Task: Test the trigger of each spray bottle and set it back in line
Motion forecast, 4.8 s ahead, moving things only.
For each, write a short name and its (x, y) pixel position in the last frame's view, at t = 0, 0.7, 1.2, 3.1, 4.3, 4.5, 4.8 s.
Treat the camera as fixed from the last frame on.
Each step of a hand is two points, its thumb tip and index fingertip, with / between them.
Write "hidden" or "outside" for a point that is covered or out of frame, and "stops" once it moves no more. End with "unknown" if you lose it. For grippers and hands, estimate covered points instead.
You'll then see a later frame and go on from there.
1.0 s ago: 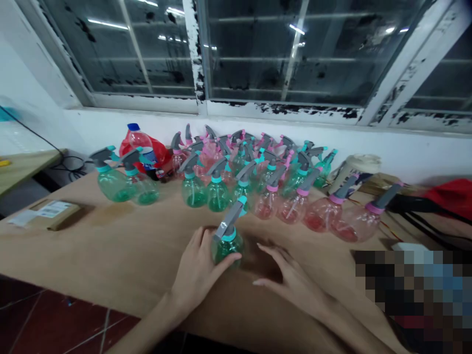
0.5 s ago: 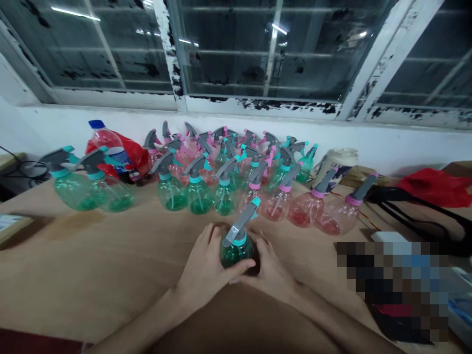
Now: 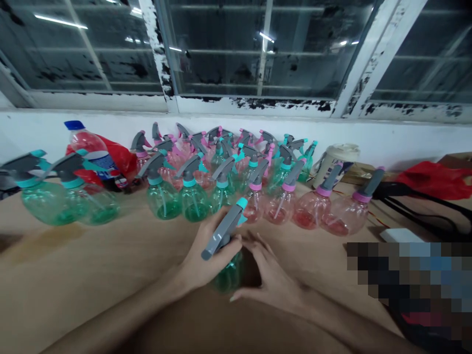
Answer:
left hand: (240, 235)/(243, 227) (235, 231)/(234, 233) (236, 231)/(232, 232) (234, 231)/(233, 233) (234, 233)/(233, 234) (234, 234)/(239, 232) (235, 234)/(239, 233)
right hand: (235, 303)/(238, 240) (259, 272)/(253, 245) (264, 272)/(255, 245) (268, 273)/(258, 248) stops

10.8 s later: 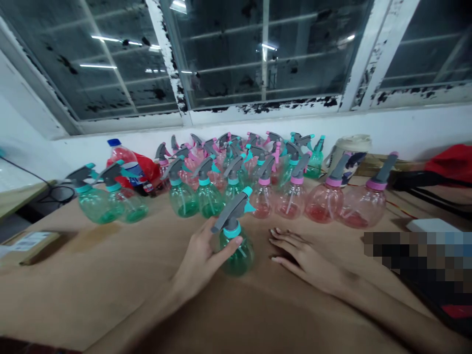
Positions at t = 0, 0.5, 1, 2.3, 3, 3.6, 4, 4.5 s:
green spray bottle with grey trigger head: (235, 242) (157, 238) (147, 211) (152, 196) stops
green spray bottle with grey trigger head: (181, 193) (181, 193) (181, 193) (177, 199) (187, 250) (235, 241) (239, 232) (237, 229)
left hand: (236, 239)/(234, 225) (152, 233)/(150, 227) (143, 205)/(139, 200) (120, 220)/(117, 210) (199, 238)/(195, 212) (242, 224)/(247, 215) (245, 217)/(252, 208) (243, 218)/(250, 213)
right hand: (277, 261)/(268, 242) (268, 264)/(265, 242) (213, 238)/(212, 229) (165, 206)/(182, 192) (170, 275)/(192, 238) (245, 267)/(252, 233) (259, 256)/(259, 230) (265, 250)/(259, 229)

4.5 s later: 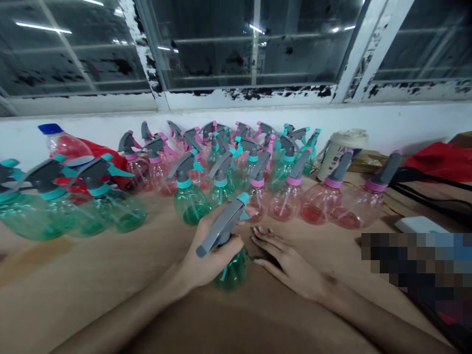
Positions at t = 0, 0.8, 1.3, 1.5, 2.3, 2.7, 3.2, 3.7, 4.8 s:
left hand: (235, 235)/(244, 229) (237, 234)/(238, 232) (237, 236)/(237, 235) (236, 235)/(239, 234) (235, 235)/(238, 234) (234, 235)/(238, 232) (235, 236)/(235, 237) unknown
right hand: (259, 263)/(252, 238) (269, 262)/(259, 241) stops

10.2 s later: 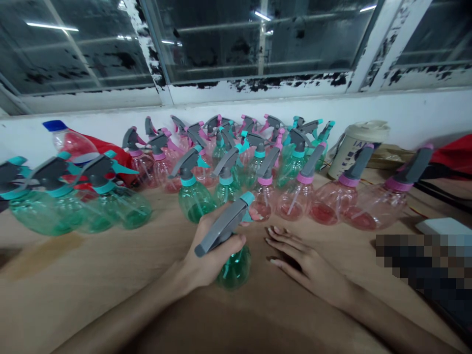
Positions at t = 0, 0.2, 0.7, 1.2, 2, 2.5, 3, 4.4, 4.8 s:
green spray bottle with grey trigger head: (232, 249) (232, 249) (232, 249) (232, 251) (151, 247) (155, 204) (156, 198) stops
green spray bottle with grey trigger head: (194, 195) (194, 195) (194, 195) (194, 195) (194, 195) (194, 198) (194, 203) (240, 259) (239, 260)
left hand: (241, 235)/(246, 228) (242, 236)/(249, 233) (247, 232)/(249, 223) (251, 244)/(247, 210) (153, 249)/(147, 234) (157, 206)/(149, 192) (133, 222)/(127, 202) (252, 241)/(265, 232) (252, 242)/(261, 238)
right hand: (277, 263)/(265, 240) (277, 263)/(265, 240) (276, 263)/(266, 240) (276, 262)/(266, 240) (252, 255)/(246, 240) (179, 210)/(198, 179) (175, 216)/(197, 190) (289, 258)/(280, 239) (291, 260)/(281, 238)

